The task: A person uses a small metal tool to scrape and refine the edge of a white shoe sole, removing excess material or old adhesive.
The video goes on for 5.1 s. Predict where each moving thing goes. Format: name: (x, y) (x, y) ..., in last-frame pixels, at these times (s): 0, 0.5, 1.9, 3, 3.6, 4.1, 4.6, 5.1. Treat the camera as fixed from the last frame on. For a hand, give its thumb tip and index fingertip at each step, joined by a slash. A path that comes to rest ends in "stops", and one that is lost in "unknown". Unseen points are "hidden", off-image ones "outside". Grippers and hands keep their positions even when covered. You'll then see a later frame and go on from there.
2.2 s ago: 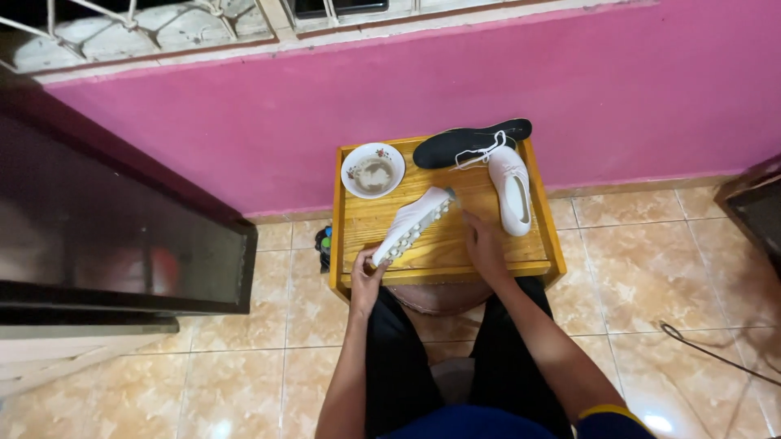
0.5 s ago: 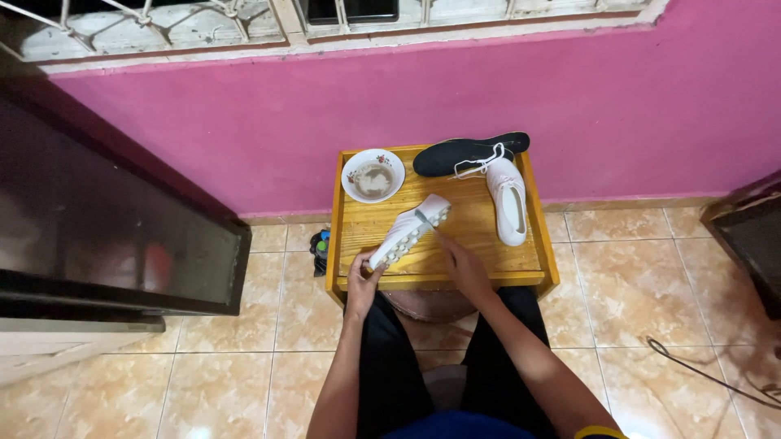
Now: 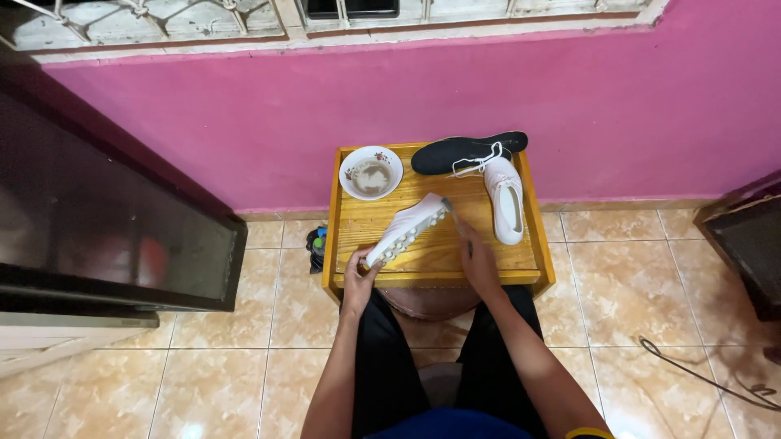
white studded soccer shoe: (406, 228) (405, 229) (407, 231) (403, 232) (387, 247) (420, 313) (451, 317) (448, 313)
toothbrush with teal bristles: (458, 224) (437, 225) (441, 231) (426, 261) (477, 286) (464, 283) (497, 287) (488, 347)
left hand: (385, 263)/(376, 247) (385, 262)/(376, 247) (386, 265)/(375, 249) (383, 261)/(373, 244) (360, 265)/(352, 249) (406, 360)/(394, 337) (423, 314)/(460, 327) (432, 310)/(424, 284)
right hand: (464, 238)/(462, 219) (447, 240)/(442, 223) (436, 253)/(438, 258) (431, 278)/(424, 259) (475, 305)/(468, 322) (436, 290)/(433, 292) (454, 315)/(467, 314) (507, 383)/(500, 352)

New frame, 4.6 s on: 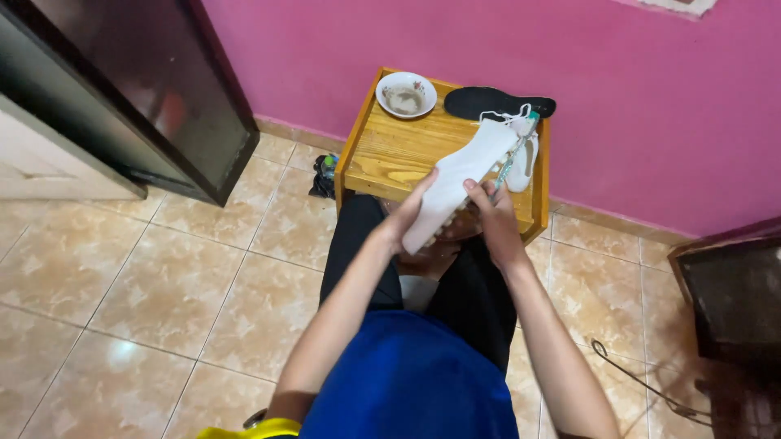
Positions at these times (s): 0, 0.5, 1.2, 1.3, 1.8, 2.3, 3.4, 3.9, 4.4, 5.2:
white studded soccer shoe: (460, 180) (452, 191) (439, 185) (437, 183) (429, 178) (429, 179) (411, 171) (410, 172) (417, 174) (432, 159)
toothbrush with teal bristles: (511, 156) (490, 198) (458, 224) (478, 208) (490, 224) (477, 219) (425, 207) (428, 195) (455, 197) (515, 159)
left hand: (439, 162)/(461, 204) (444, 172)/(436, 170) (428, 166)/(427, 175) (430, 164)/(427, 175) (436, 158)/(434, 174) (420, 168)/(433, 188) (385, 181)/(374, 185) (385, 175)/(368, 175) (386, 171)/(368, 170) (461, 180)/(468, 150)
right hand: (465, 173)/(474, 185) (499, 231)/(499, 207) (475, 244)/(464, 226) (483, 237)/(475, 219) (498, 238)/(488, 217) (488, 243)/(482, 216) (428, 227)/(426, 208) (430, 218)/(431, 204) (449, 218)/(454, 206) (467, 159)/(479, 174)

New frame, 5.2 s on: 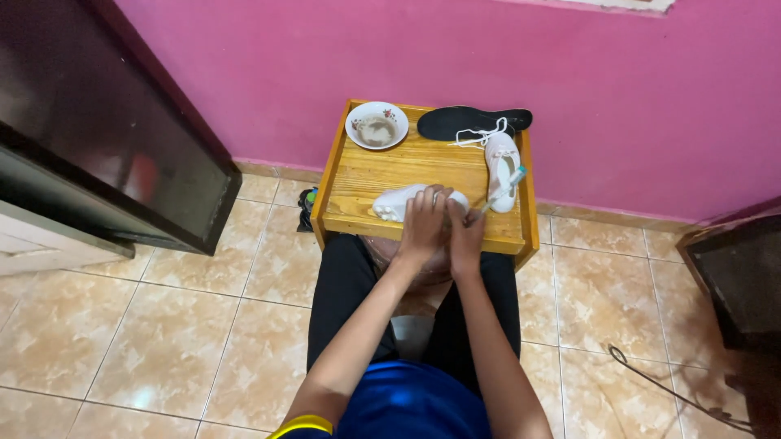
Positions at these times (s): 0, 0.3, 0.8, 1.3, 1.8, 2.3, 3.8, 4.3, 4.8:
white studded soccer shoe: (412, 202) (433, 199) (420, 196) (417, 197) (412, 195) (421, 196) (422, 202) (423, 197) (427, 195)
toothbrush with teal bristles: (498, 194) (512, 185) (449, 131) (395, 133) (395, 136) (424, 159) (416, 231) (438, 229) (536, 150)
left hand: (446, 219)/(448, 189) (421, 225)/(406, 180) (392, 219)/(382, 192) (393, 220)/(383, 191) (393, 218)/(382, 189) (395, 219)/(375, 184) (386, 226)/(367, 201) (386, 223)/(374, 197) (389, 217)/(381, 189)
right hand: (448, 200)/(464, 211) (469, 191)/(477, 194) (452, 159)/(459, 162) (402, 137)/(413, 139) (407, 139)/(413, 140) (435, 183)/(433, 183) (426, 261)/(426, 254) (440, 255)/(440, 246) (513, 177)/(533, 181)

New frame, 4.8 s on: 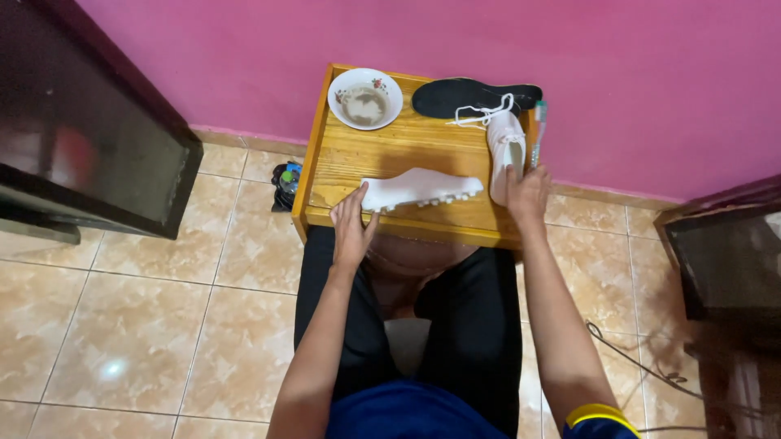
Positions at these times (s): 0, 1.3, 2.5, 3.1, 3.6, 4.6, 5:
white soccer shoe with loose laces: (506, 152) (419, 160) (434, 164) stops
toothbrush with teal bristles: (538, 137) (466, 115) (445, 228) (455, 226) (458, 227) (454, 230) (430, 237)
left hand: (376, 214)/(368, 184) (377, 208)/(371, 176) (374, 219)/(361, 191) (377, 213)/(367, 187) (386, 215)/(374, 186) (379, 223)/(371, 192) (371, 255)/(376, 212)
right hand: (512, 167)/(532, 170) (464, 156)/(467, 151) (445, 263)/(449, 245) (449, 260)/(458, 236) (452, 260)/(459, 240) (444, 264)/(449, 242) (432, 264)/(435, 244)

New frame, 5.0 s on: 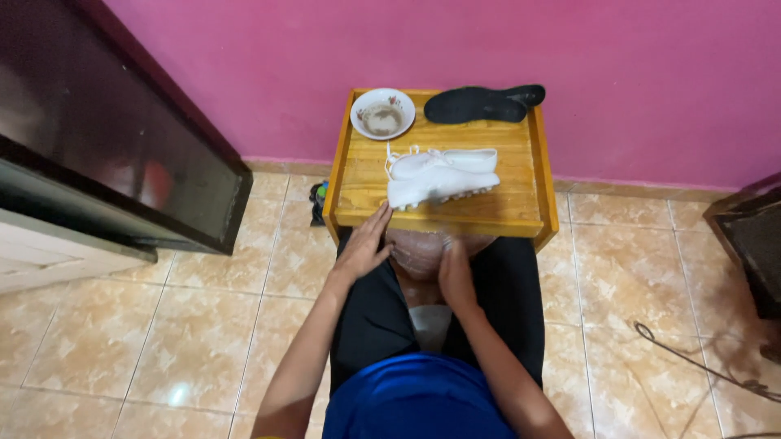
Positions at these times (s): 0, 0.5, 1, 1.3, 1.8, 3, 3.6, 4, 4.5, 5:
toothbrush with teal bristles: (443, 224) (460, 215) (426, 225) (427, 226) (488, 212) (486, 208) (465, 208) (489, 213) (460, 216) (457, 213)
left hand: (392, 246)/(393, 206) (410, 231)/(390, 190) (409, 225)/(390, 189) (408, 224)/(389, 188) (402, 224)/(389, 190) stops
right hand: (447, 248)/(448, 230) (453, 251)/(459, 229) (441, 253)/(438, 235) (435, 253)/(439, 233) (480, 240)/(486, 224) (482, 240)/(485, 227) (470, 241)/(473, 229) (473, 242)/(481, 225) (464, 244)/(469, 225) (466, 242)/(470, 224)

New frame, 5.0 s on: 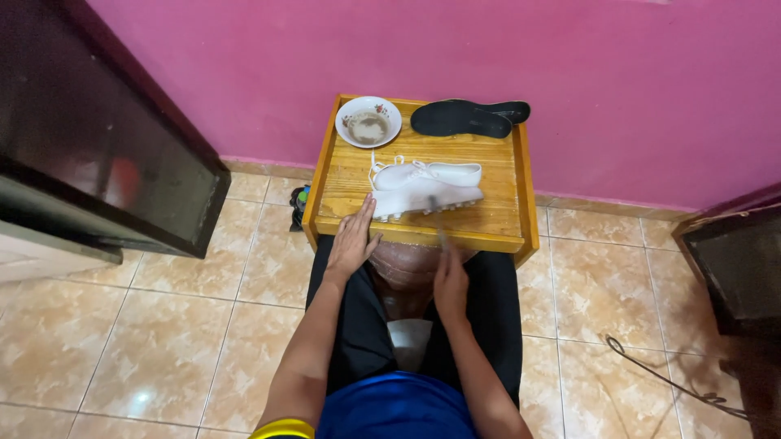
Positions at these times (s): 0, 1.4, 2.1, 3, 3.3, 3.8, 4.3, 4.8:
toothbrush with teal bristles: (439, 226) (467, 227) (468, 222) (466, 221) (462, 217) (467, 216) (459, 216) (444, 220)
right hand: (447, 255)/(452, 237) (463, 248)/(471, 233) (461, 249)/(466, 235) (465, 248)/(472, 234) (462, 246)/(467, 229) (466, 246)/(472, 231) (462, 246)/(466, 233) (455, 243)/(457, 228)

